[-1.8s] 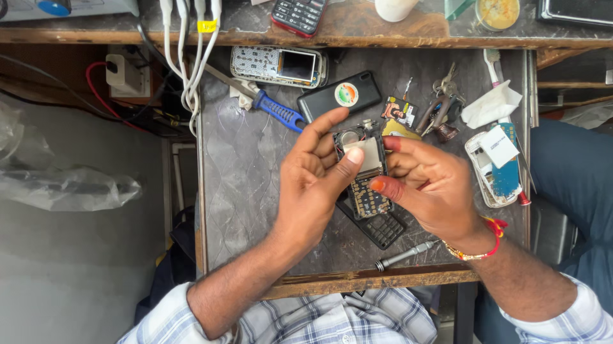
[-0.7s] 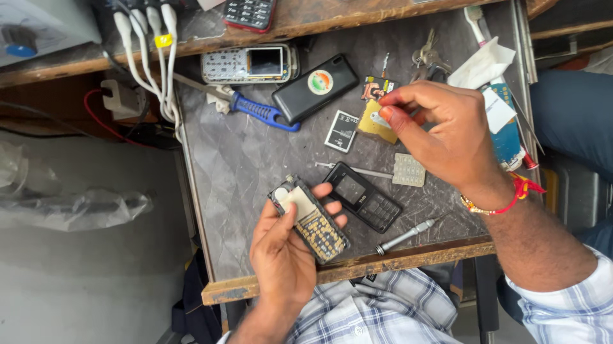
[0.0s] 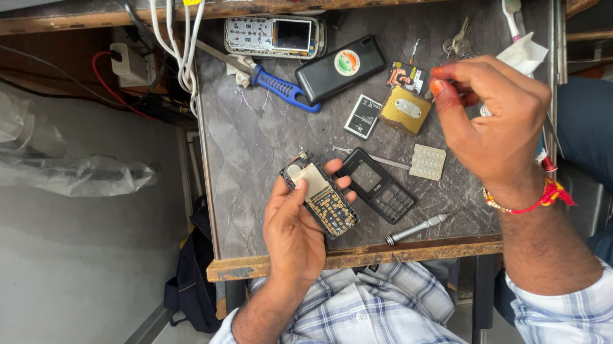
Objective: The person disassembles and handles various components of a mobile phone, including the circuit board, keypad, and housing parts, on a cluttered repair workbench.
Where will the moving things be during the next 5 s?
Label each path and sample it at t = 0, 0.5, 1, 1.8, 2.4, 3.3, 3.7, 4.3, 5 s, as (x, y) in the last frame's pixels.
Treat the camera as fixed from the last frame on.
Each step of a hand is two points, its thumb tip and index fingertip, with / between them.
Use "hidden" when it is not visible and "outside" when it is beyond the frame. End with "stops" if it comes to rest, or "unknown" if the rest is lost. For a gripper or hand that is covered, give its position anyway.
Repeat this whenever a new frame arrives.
phone body with exposed gold keypad circuit board: (320, 195) (322, 195) (320, 192) (318, 192) (314, 193) (310, 196) (291, 199) (285, 196) (287, 196)
black phone back cover with round sticker: (340, 69) (340, 69) (340, 69) (340, 69) (340, 69) (392, 109) (300, 158) (295, 152) (295, 152)
small flat black rectangular phone part: hidden hidden hidden hidden hidden (319, 72) (319, 72) (322, 70) (338, 108)
left hand: (296, 181)/(311, 164) (302, 179)/(312, 162) (276, 175)/(306, 149) (274, 172)/(304, 147) (269, 173)/(300, 144) (264, 177)/(293, 147) (239, 192)/(266, 154) stops
right hand: (441, 81)/(441, 76) (461, 62)/(464, 54) (486, 50)/(490, 43) (407, 108)/(409, 98) (445, 83)/(448, 65) (393, 111)/(371, 97) (312, 154)/(302, 139) (322, 92)/(344, 72) (358, 98)/(349, 90)

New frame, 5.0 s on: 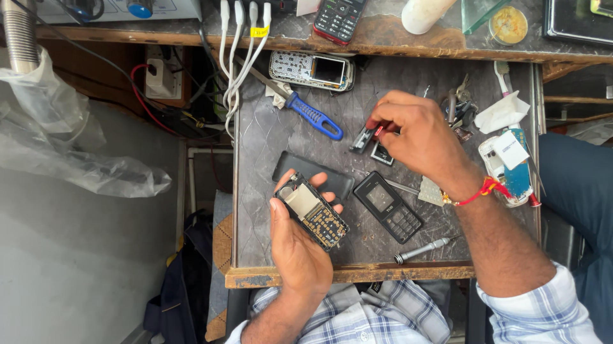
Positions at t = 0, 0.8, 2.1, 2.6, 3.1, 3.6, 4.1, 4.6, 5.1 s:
white opened phone with screen: (311, 71) (311, 71) (368, 81) (327, 75) (317, 76) (335, 73) (310, 74) (307, 69) (307, 69)
small flat black rectangular phone part: (363, 140) (354, 118) stops
right hand: (379, 133)/(372, 126) (339, 102)/(349, 57) (397, 101)/(396, 60) (345, 99)/(354, 61) (332, 105)/(344, 64) (343, 103)/(349, 67) (325, 104)/(341, 61) (503, 163)/(492, 154) (394, 246)/(419, 212)

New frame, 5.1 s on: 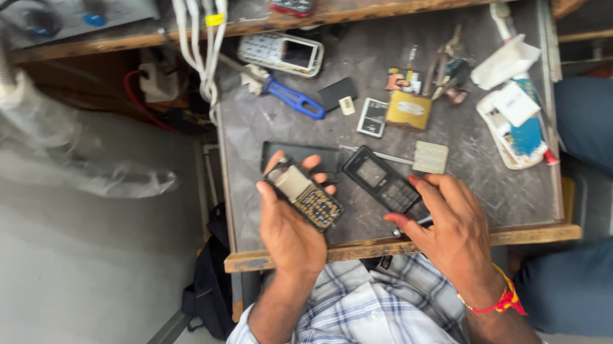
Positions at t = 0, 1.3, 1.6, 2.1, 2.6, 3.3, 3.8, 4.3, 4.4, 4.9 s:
phone body with exposed gold keypad circuit board: (303, 194) (319, 198) (318, 194) (317, 195) (315, 195) (312, 193) (315, 192) (313, 197) (313, 198) (317, 213)
black phone front housing: (382, 182) (320, 195) (332, 197) (403, 190) (390, 197) stops
grey pull-out drawer with wooden edge: (383, 129) (383, 129) (383, 129) (383, 129) (383, 129) (383, 129) (383, 129) (383, 129) (388, 133) (383, 147)
left hand: (256, 186)/(282, 153) (267, 185)/(294, 150) (264, 184)/(288, 150) (267, 187)/(290, 152) (264, 185)/(291, 150) (263, 181)/(291, 148) (264, 181)/(292, 148) (262, 184)/(290, 151) (262, 185)/(290, 152) (268, 198)/(296, 167)
right hand: (390, 217)/(412, 179) (332, 235)/(356, 190) (349, 238)/(375, 195) (403, 227)/(436, 192) (452, 156)/(466, 128) (435, 135)/(437, 101) (439, 137)/(442, 106) (401, 246)/(422, 242) (385, 267)/(409, 251) (369, 279)/(410, 262)

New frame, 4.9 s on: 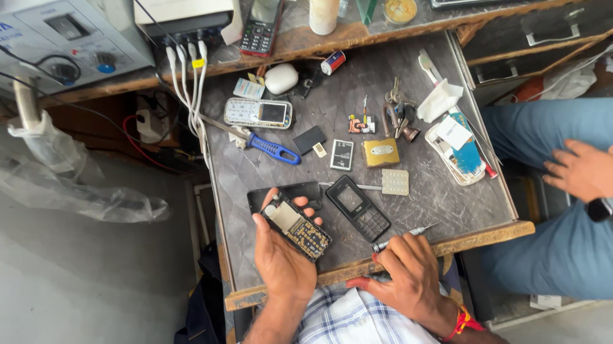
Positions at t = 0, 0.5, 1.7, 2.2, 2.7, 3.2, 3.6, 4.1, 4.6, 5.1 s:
phone body with exposed gold keypad circuit board: (296, 227) (294, 228) (322, 183) (324, 181) (328, 186) (333, 188) stops
white opened phone with screen: (259, 113) (259, 113) (259, 113) (251, 106) (280, 92) (257, 106) (267, 103) (283, 94) (254, 110) (257, 93)
left hand: (252, 216)/(275, 189) (249, 220)/(274, 191) (282, 155)/(321, 142) (284, 153)/(326, 143) (290, 154)/(334, 147) (296, 157)/(340, 152) stops
right hand: (347, 285)/(381, 264) (347, 286)/(378, 268) (340, 147)/(340, 139) (261, 119)/(250, 89) (288, 108)/(287, 72) (268, 125)/(259, 88) (277, 120)/(271, 84) (293, 115)/(288, 78) (262, 135)/(261, 97) (276, 105)/(276, 90)

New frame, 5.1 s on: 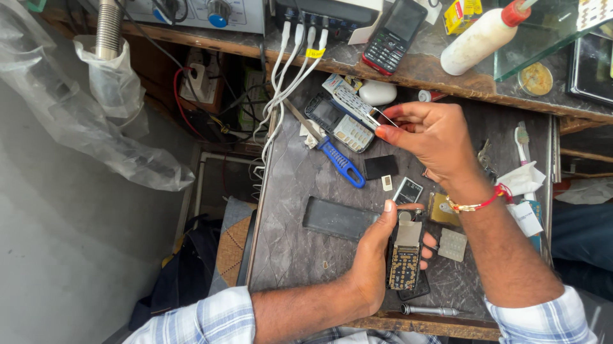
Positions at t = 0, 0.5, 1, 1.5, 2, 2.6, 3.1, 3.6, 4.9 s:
phone body with exposed gold keypad circuit board: (406, 250) (408, 251) (406, 251) (407, 252) (407, 253) (408, 255) (410, 254) (405, 254) (420, 278)
white opened phone with screen: (358, 105) (360, 108) (358, 112) (358, 111) (343, 120) (341, 126) stops
left hand: (384, 202)/(424, 210) (387, 203)/(424, 212) (387, 201)/(423, 211) (387, 202)/(423, 213) (390, 203)/(423, 216) (388, 204)/(424, 219) (387, 203)/(424, 217) (383, 202)/(419, 218) (407, 225)/(441, 255)
right hand: (382, 133)/(384, 113) (370, 136)/(383, 102) (372, 128)/(378, 101) (362, 135)/(381, 100) (353, 143)/(365, 112) (364, 111)/(325, 81) (366, 112)/(329, 85) (362, 101)/(341, 84) (504, 174)/(504, 164)

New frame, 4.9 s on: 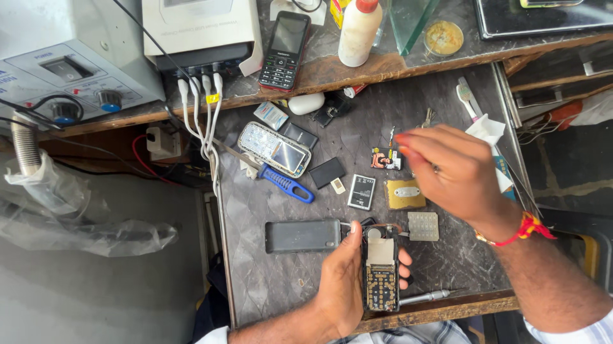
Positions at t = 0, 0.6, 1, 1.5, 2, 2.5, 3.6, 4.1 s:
phone body with exposed gold keypad circuit board: (381, 269) (376, 270) (364, 268) (355, 245) (373, 270) (390, 299) (410, 300) (418, 299)
irregular black plastic frame piece: (331, 109) (322, 118) (357, 149) (398, 172) (389, 177) (325, 128) stops
left hand: (353, 222)/(398, 238) (351, 225)/(392, 244) (333, 220)/(379, 237) (319, 205)/(366, 211) (348, 226)/(392, 239) (383, 254)/(418, 270) (426, 324)/(442, 337) (430, 316)/(446, 331)
right hand: (409, 147)/(403, 139) (344, 125)/(339, 122) (372, 133)/(369, 133) (416, 163)/(414, 149) (397, 180)/(392, 168) (396, 157)/(393, 140) (401, 279)/(406, 276) (400, 296)/(404, 301)

